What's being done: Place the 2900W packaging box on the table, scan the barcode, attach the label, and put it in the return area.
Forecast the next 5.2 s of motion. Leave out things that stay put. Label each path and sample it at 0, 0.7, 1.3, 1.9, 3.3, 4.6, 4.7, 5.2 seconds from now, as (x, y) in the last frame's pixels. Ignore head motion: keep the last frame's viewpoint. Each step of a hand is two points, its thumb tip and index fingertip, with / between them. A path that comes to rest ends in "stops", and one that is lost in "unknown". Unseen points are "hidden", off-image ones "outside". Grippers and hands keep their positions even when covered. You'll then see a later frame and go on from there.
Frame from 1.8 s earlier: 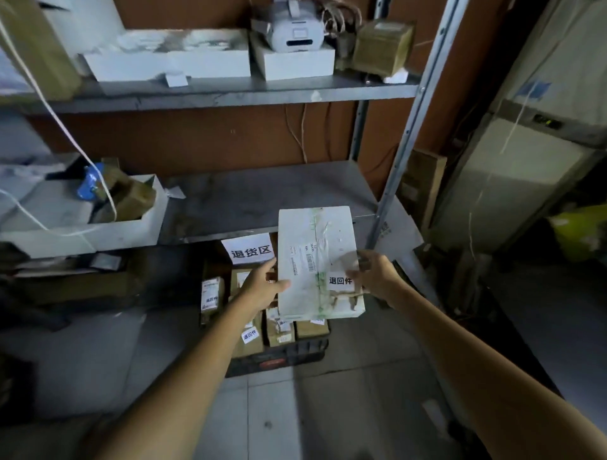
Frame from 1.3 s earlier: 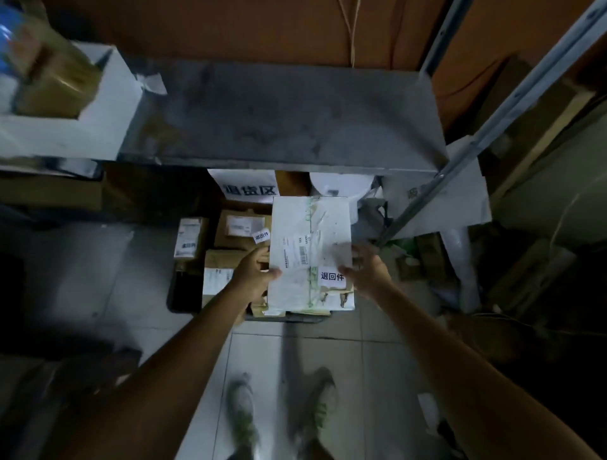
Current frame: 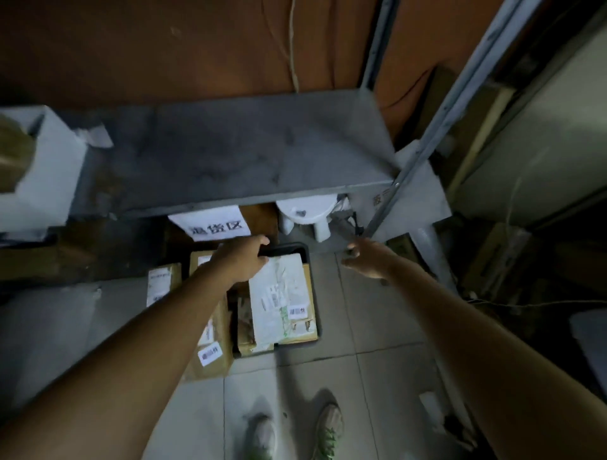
left hand: (268, 258)/(267, 241) outside outside outside outside outside outside outside

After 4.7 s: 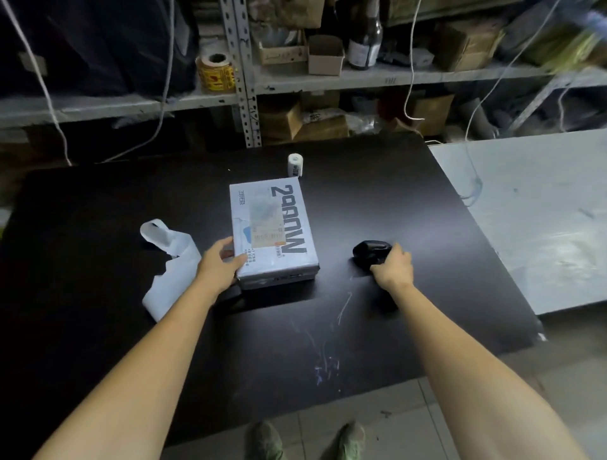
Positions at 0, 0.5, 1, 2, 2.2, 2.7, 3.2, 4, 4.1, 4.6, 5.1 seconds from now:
2900W packaging box: (273, 230) (272, 233) (282, 226) (282, 226) (285, 226) (281, 230) (282, 238) stops
black barcode scanner: (376, 264) (362, 250) (314, 217) (306, 219) (343, 242) (378, 257) (390, 253) (362, 236) (358, 233) (331, 217) (331, 217)
small white label roll: (295, 165) (295, 165) (295, 165) (295, 165) (295, 165) (295, 165) (295, 165) (293, 165) (289, 167) (254, 170) (198, 207)
white return label sticker: hidden hidden hidden hidden hidden hidden hidden hidden hidden (254, 165) (203, 198)
left hand: (245, 256)/(234, 238) (244, 263)/(235, 249) (262, 257)/(249, 239) (262, 258)/(250, 238) (263, 257)/(251, 237) (259, 265)/(247, 243) (245, 251)/(236, 239) (264, 183)/(264, 178) (263, 180)/(263, 174) (248, 170)/(251, 158) (190, 203)/(192, 190)
right hand: (374, 268)/(390, 251) (353, 259)/(359, 248) (301, 222)/(303, 227) (301, 214)/(307, 219) (339, 241)/(343, 242) (365, 263)/(371, 261) (367, 243)/(382, 233) (293, 166)/(292, 156) (289, 167)/(289, 157) (260, 166)/(262, 162) (219, 193)/(215, 192)

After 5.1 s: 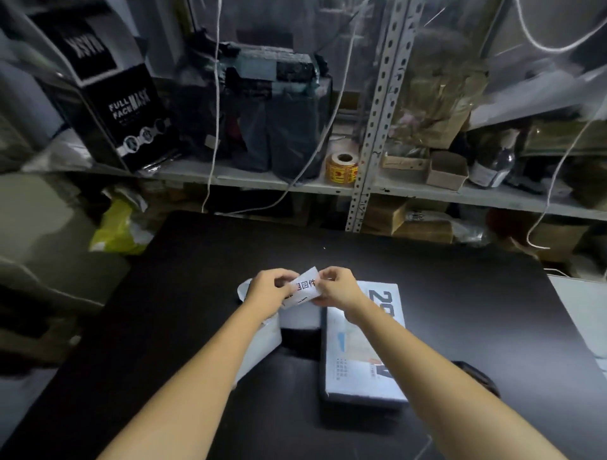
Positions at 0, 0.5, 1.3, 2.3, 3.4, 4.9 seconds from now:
small white label roll: (298, 292) (259, 337) (211, 316) (224, 321) (234, 323) (234, 323)
white return label sticker: (304, 285) (281, 290) (286, 289) (346, 270) (395, 355) (394, 383)
left hand: (293, 287)/(298, 276) (272, 303)/(270, 290) (280, 301)/(281, 291) (272, 296)/(262, 278) (334, 359)/(323, 338) (336, 361)/(324, 340)
right hand: (320, 283)/(316, 281) (292, 298)/(294, 282) (286, 288)/(287, 286) (356, 267)/(354, 267) (405, 353)/(404, 355) (403, 375)/(415, 375)

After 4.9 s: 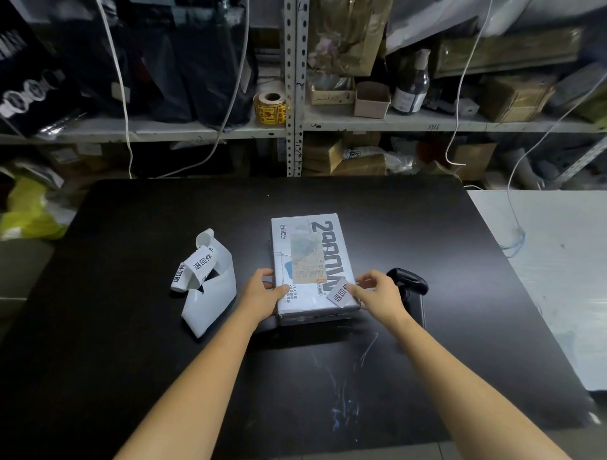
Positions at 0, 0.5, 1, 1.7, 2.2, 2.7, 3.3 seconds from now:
2900W packaging box: (312, 267) (311, 266) (314, 269) (2, 456) hidden hidden outside
white return label sticker: (340, 294) (341, 291) (338, 293) (150, 411) hidden hidden outside
left hand: (286, 287)/(274, 272) (287, 287)/(275, 270) (284, 290)/(273, 269) outside unknown
right hand: (347, 286)/(357, 284) (327, 302)/(347, 273) (346, 273)/(345, 262) (134, 387)/(126, 354) unknown

